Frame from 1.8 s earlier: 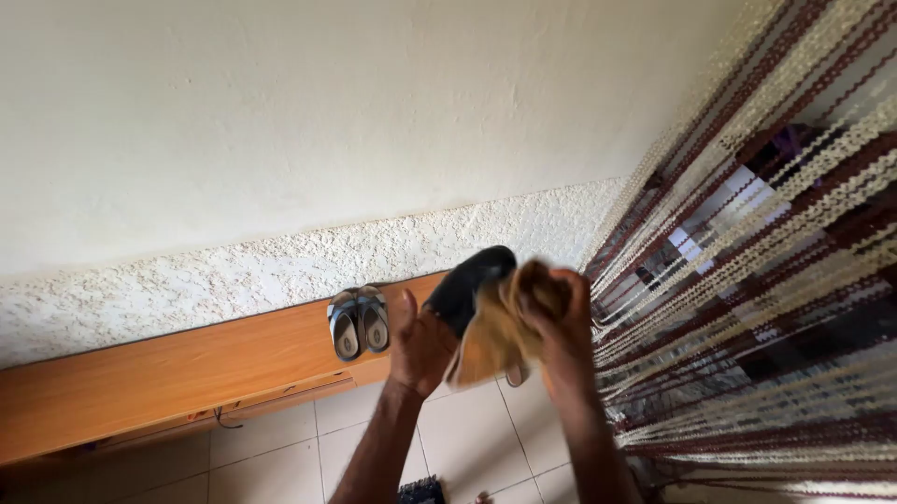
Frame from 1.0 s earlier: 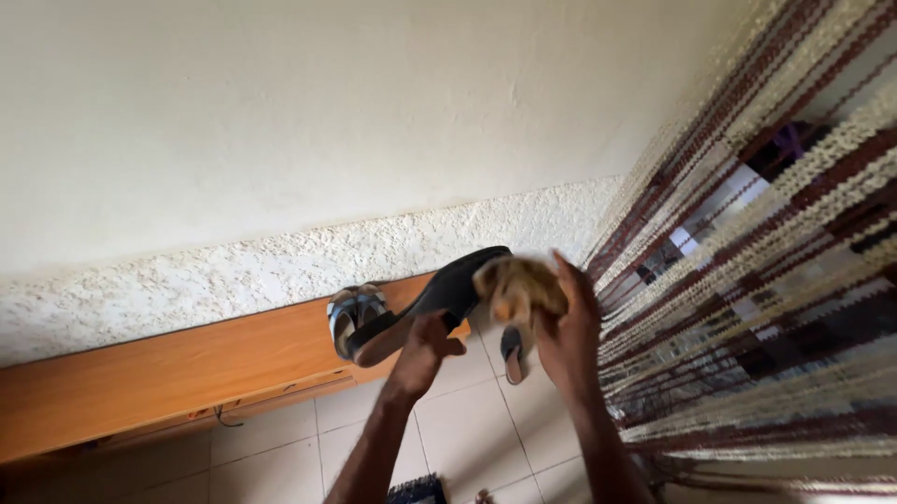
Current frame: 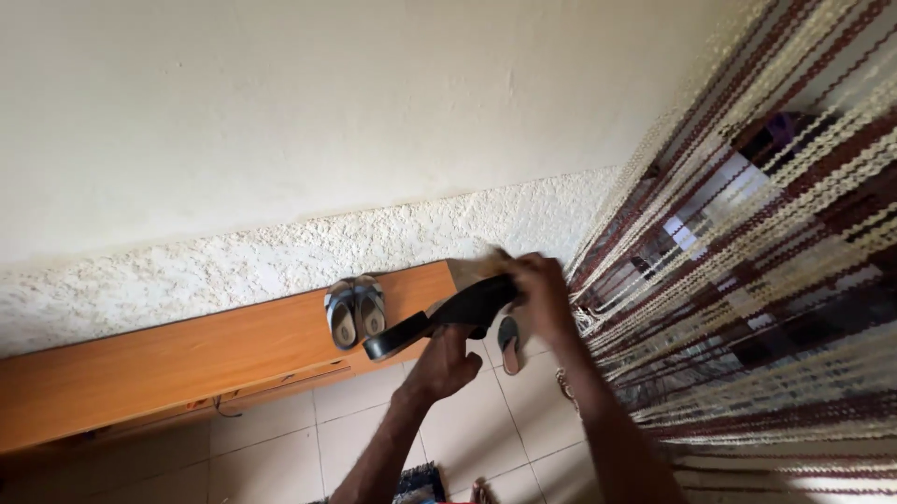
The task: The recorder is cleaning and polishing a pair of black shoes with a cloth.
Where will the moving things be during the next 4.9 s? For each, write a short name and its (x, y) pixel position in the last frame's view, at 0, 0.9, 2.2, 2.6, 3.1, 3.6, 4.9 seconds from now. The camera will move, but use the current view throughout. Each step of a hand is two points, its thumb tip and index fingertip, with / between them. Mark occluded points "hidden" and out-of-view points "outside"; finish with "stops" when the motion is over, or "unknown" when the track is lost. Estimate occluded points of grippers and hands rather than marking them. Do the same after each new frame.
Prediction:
black leather slip-on shoe: (446, 314) (442, 288) (448, 289) (447, 304) (453, 313) (476, 315) (455, 308)
tan polishing cloth: (500, 266) (463, 306) (469, 360) (523, 286) (483, 305) (511, 301) (468, 324)
left hand: (469, 359)/(482, 323) (419, 286)/(452, 268) (353, 286)/(430, 266) (387, 291)/(456, 271) (459, 302)/(488, 300) (417, 290)/(424, 282) (421, 289)/(471, 302)
right hand: (508, 265)/(496, 265) (471, 320)/(468, 277) (469, 356)/(476, 335) (506, 284)/(542, 253) (465, 323)/(484, 291) (498, 305)/(502, 287) (469, 328)/(496, 317)

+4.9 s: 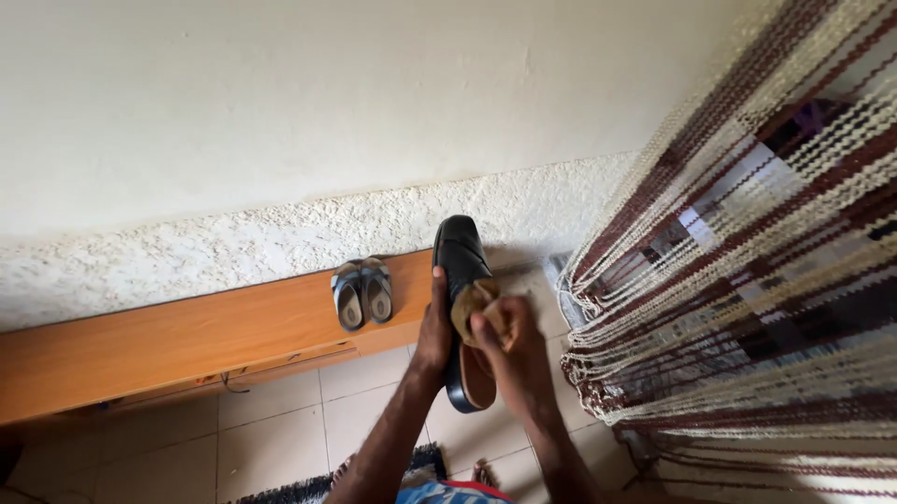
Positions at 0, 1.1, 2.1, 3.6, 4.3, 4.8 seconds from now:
black leather slip-on shoe: (462, 294) (475, 257) (460, 251) (455, 266) (449, 252) (419, 245)
tan polishing cloth: (476, 311) hidden (461, 286) (513, 331) (489, 349) (482, 359)
left hand: (430, 274)/(479, 289) (439, 255)/(461, 247) (425, 247)/(441, 237) (419, 250)/(468, 244) (431, 260)/(419, 231) (408, 266)/(382, 217)
right hand: (478, 316)/(505, 305) (449, 248)/(460, 266) (438, 293)/(454, 269) (516, 322)/(520, 287) (477, 330)/(482, 310) (474, 336)/(477, 319)

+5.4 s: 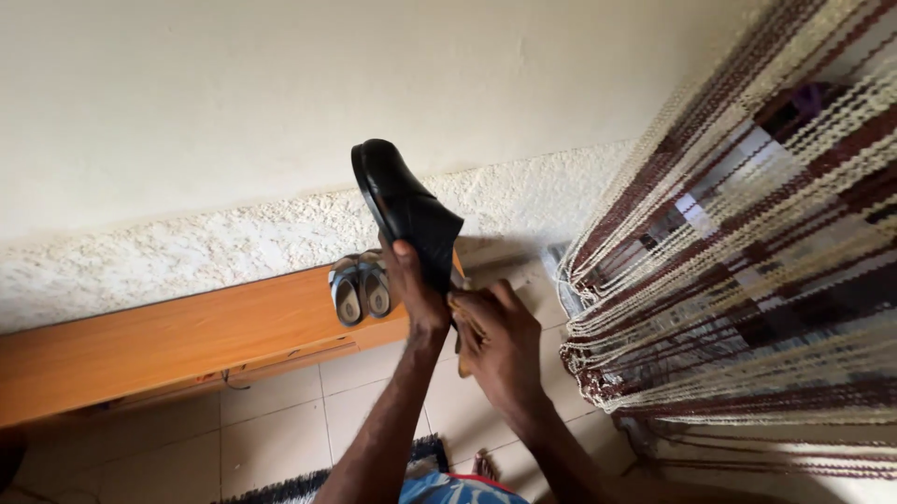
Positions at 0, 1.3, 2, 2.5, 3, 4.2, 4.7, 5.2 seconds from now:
black leather slip-on shoe: (415, 231) (451, 280) (433, 259) (458, 278) (435, 264) (429, 239) (410, 230) (422, 233)
tan polishing cloth: (467, 340) (490, 334) (450, 324) (446, 356) (449, 338) (470, 330) (458, 288) (450, 295)
left hand: (397, 246)/(400, 219) (416, 262)/(465, 265) (398, 258)/(450, 258) (414, 263)/(475, 269) (388, 257)/(445, 255) (376, 227)/(440, 215) (374, 227)/(426, 227) (378, 238)/(422, 222)
right hand: (464, 325)/(459, 299) (487, 331)/(475, 314) (448, 343)/(437, 330) (454, 379)/(441, 368) (448, 353)/(440, 329) (484, 279)/(490, 264) (455, 307)/(449, 295) (460, 324)/(456, 283)

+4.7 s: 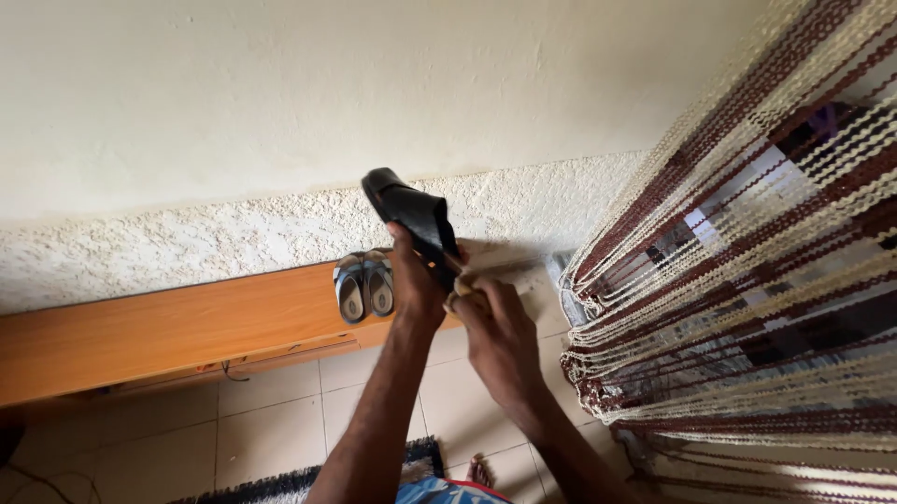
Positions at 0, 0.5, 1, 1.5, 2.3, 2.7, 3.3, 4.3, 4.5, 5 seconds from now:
black leather slip-on shoe: (421, 232) (432, 236) (461, 234) (455, 238) (467, 285) (483, 329) (462, 296) (455, 324) (491, 368) (377, 352)
tan polishing cloth: (468, 293) (460, 300) (481, 304) (473, 285) (528, 283) (504, 252) (501, 296) (519, 393) (514, 282) (440, 397)
left hand: (385, 228)/(437, 229) (389, 238)/(433, 225) (418, 241)/(478, 240) (412, 248)/(472, 247) (446, 264)/(472, 285) (482, 284)/(489, 320) (426, 267)/(473, 276) (424, 305)/(466, 305) (478, 341)/(488, 366) (340, 349)/(390, 341)
right hand: (463, 312)/(458, 300) (469, 329)/(467, 288) (468, 331)/(489, 289) (436, 327)/(464, 278) (546, 307)/(528, 290) (517, 290)/(498, 260) (512, 335)/(491, 286) (527, 379)/(512, 330) (524, 317)/(505, 291) (429, 370)/(428, 378)

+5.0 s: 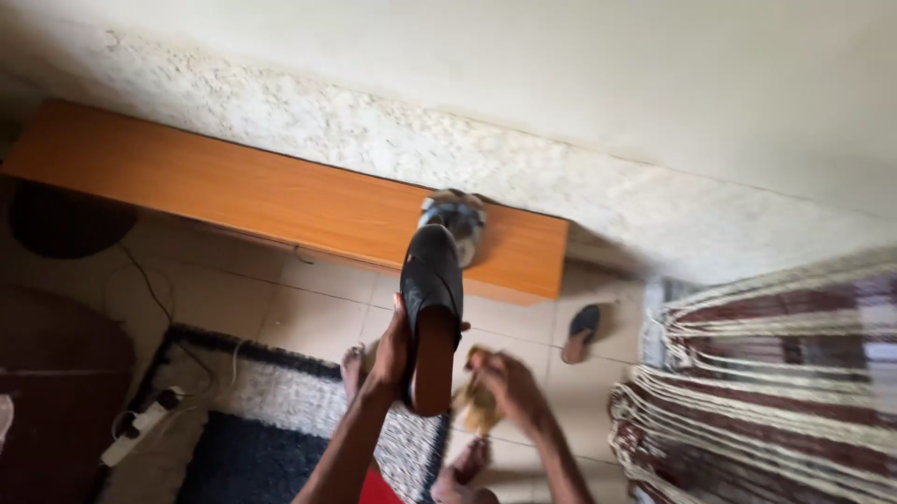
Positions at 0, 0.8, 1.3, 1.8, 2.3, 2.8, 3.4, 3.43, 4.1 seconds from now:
black leather slip-on shoe: (432, 316) (397, 220) (400, 209) (394, 204) (394, 204) (390, 189) (387, 193) stops
tan polishing cloth: (478, 398) (393, 276) (397, 271) (399, 269) (400, 266) (403, 170) (393, 186) (393, 192) (383, 314)
left hand: (394, 298)/(451, 310) (383, 234)/(385, 240) (382, 230)/(386, 234) (374, 350)/(379, 348) (375, 236)/(384, 238) (366, 184)/(401, 193) (363, 188)/(398, 196) (364, 188)/(400, 196) (360, 188)/(388, 202)
right hand: (479, 363)/(473, 368) (398, 251)/(398, 266) (401, 244)/(401, 255) (375, 328)/(373, 330) (397, 261)/(399, 260) (404, 183)/(405, 164) (407, 191)/(396, 177) (408, 197)/(397, 185) (389, 314)/(388, 310)

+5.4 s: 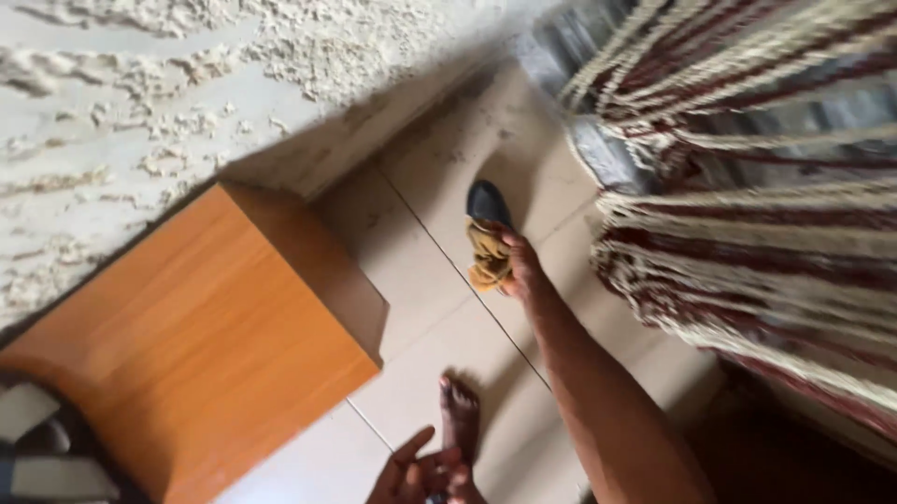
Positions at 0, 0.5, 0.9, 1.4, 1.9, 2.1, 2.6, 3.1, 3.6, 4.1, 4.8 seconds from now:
black leather slip-on shoe: (489, 221) (469, 280) outside outside hidden hidden hidden hidden hidden hidden hidden
tan polishing cloth: (488, 256) (488, 326) (461, 455) outside hidden hidden hidden hidden hidden hidden hidden
right hand: (500, 231)/(485, 225) (494, 294)/(485, 292) outside outside unknown

